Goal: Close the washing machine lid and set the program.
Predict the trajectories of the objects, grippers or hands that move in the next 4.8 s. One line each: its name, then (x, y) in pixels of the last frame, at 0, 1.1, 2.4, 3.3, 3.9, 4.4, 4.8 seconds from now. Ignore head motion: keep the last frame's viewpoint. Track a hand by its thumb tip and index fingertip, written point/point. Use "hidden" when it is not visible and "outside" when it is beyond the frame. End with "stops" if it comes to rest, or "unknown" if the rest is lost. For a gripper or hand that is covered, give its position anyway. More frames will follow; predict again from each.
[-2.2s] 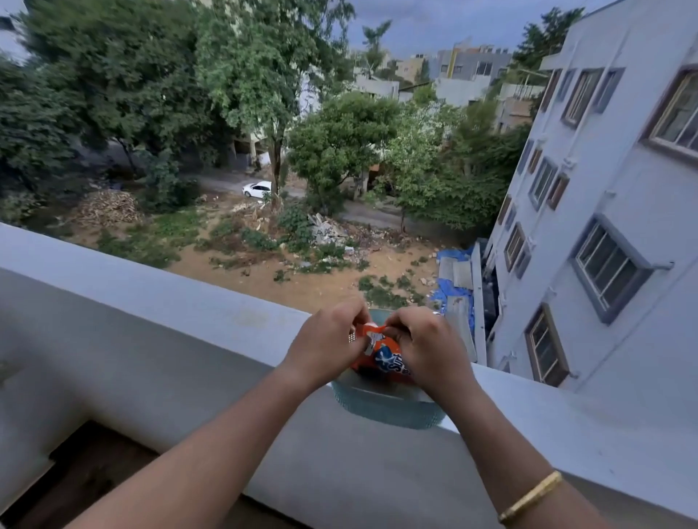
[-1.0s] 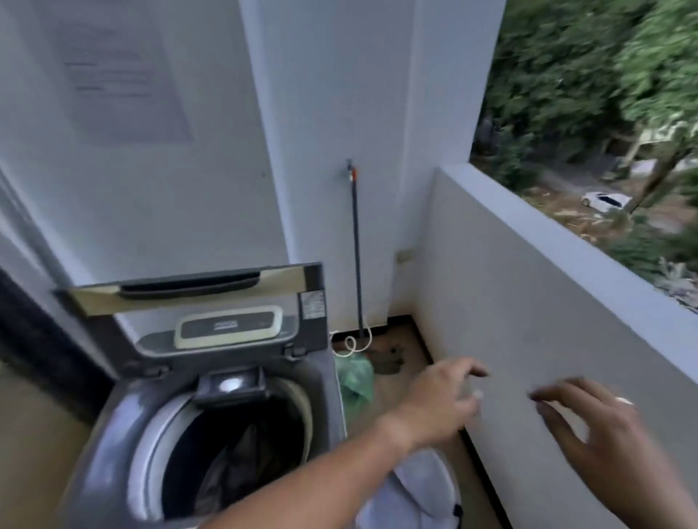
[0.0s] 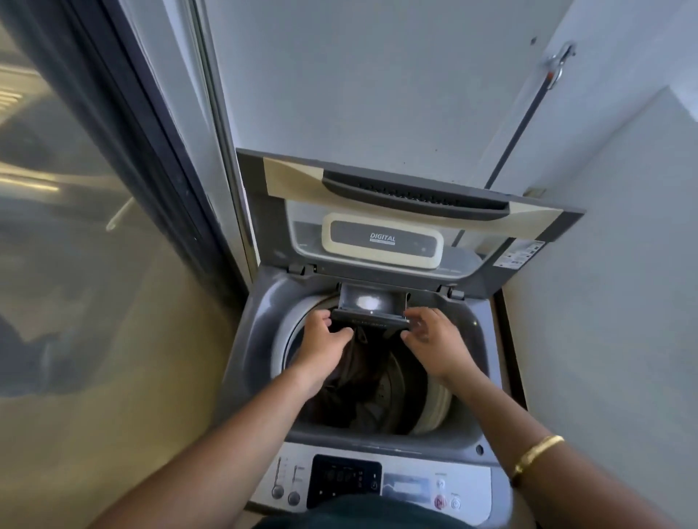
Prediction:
folding washing machine lid with glass window: (387, 231) (387, 231) (387, 231) (390, 233) (387, 311) (375, 340) (371, 342)
left hand: (349, 329)/(330, 312) (338, 296)/(343, 301) (383, 240)/(373, 251) (405, 200)/(392, 208) (378, 335)/(377, 347) (359, 400)/(362, 408) (358, 398)/(354, 406)
right hand: (403, 334)/(406, 313) (406, 303)/(401, 308) (428, 234)/(423, 236) (439, 203)/(429, 203) (417, 345)/(412, 351) (393, 408)/(385, 416) (386, 407)/(379, 415)

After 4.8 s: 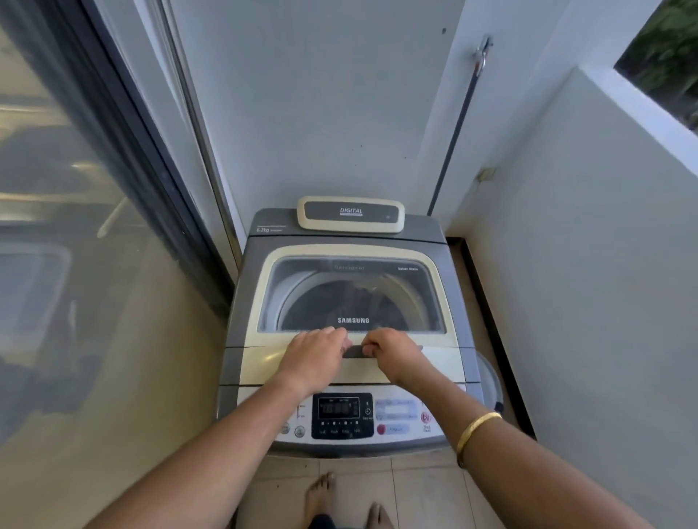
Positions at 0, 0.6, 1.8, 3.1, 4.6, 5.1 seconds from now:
folding washing machine lid with glass window: (352, 299) (348, 299) (346, 316) stops
left hand: (344, 339)/(342, 348) (333, 351)/(331, 339) (289, 377)/(283, 372) (281, 376)/(279, 379) stops
right hand: (370, 345)/(365, 353) (389, 347)/(387, 336) (460, 426)/(446, 419) (395, 442)/(391, 429) (393, 439)/(389, 431) (356, 458)/(338, 436)

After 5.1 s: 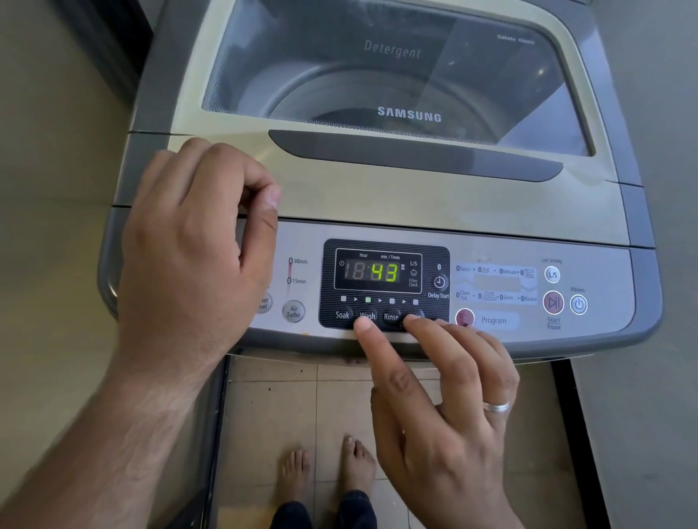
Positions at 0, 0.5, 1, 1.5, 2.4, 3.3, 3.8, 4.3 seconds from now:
left hand: (248, 187)/(244, 202) (249, 187)/(245, 203) (213, 172)/(225, 187) (217, 171)/(228, 189) (214, 172)/(226, 190) (223, 178)/(228, 193) (225, 176)/(231, 193) (229, 177)/(235, 194)
right hand: (407, 365)/(374, 324) (397, 369)/(370, 322) (304, 385)/(269, 323) (298, 351)/(271, 298) (308, 353)/(269, 297) (375, 347)/(416, 306) (374, 346)/(398, 300) (377, 338)/(390, 302)

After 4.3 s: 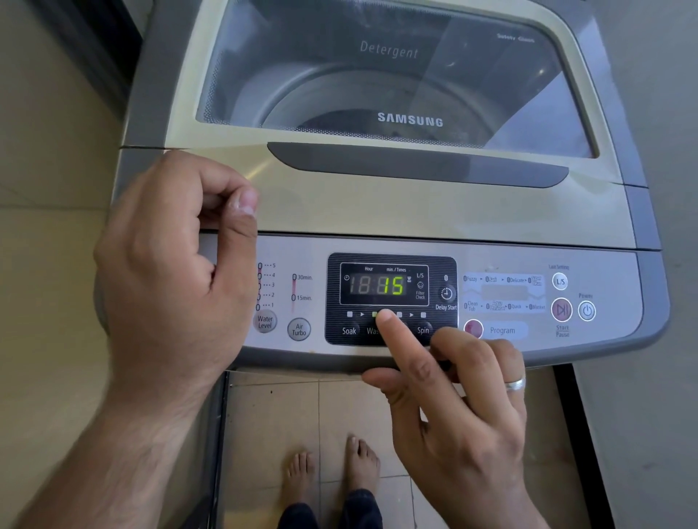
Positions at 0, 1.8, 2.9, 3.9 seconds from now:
left hand: (228, 195)/(234, 210) (226, 192)/(230, 206) (233, 192)/(240, 198) (247, 192)/(249, 198)
right hand: (385, 353)/(397, 316) (488, 358)/(560, 316) (489, 354)/(561, 311) (560, 274)/(583, 238)

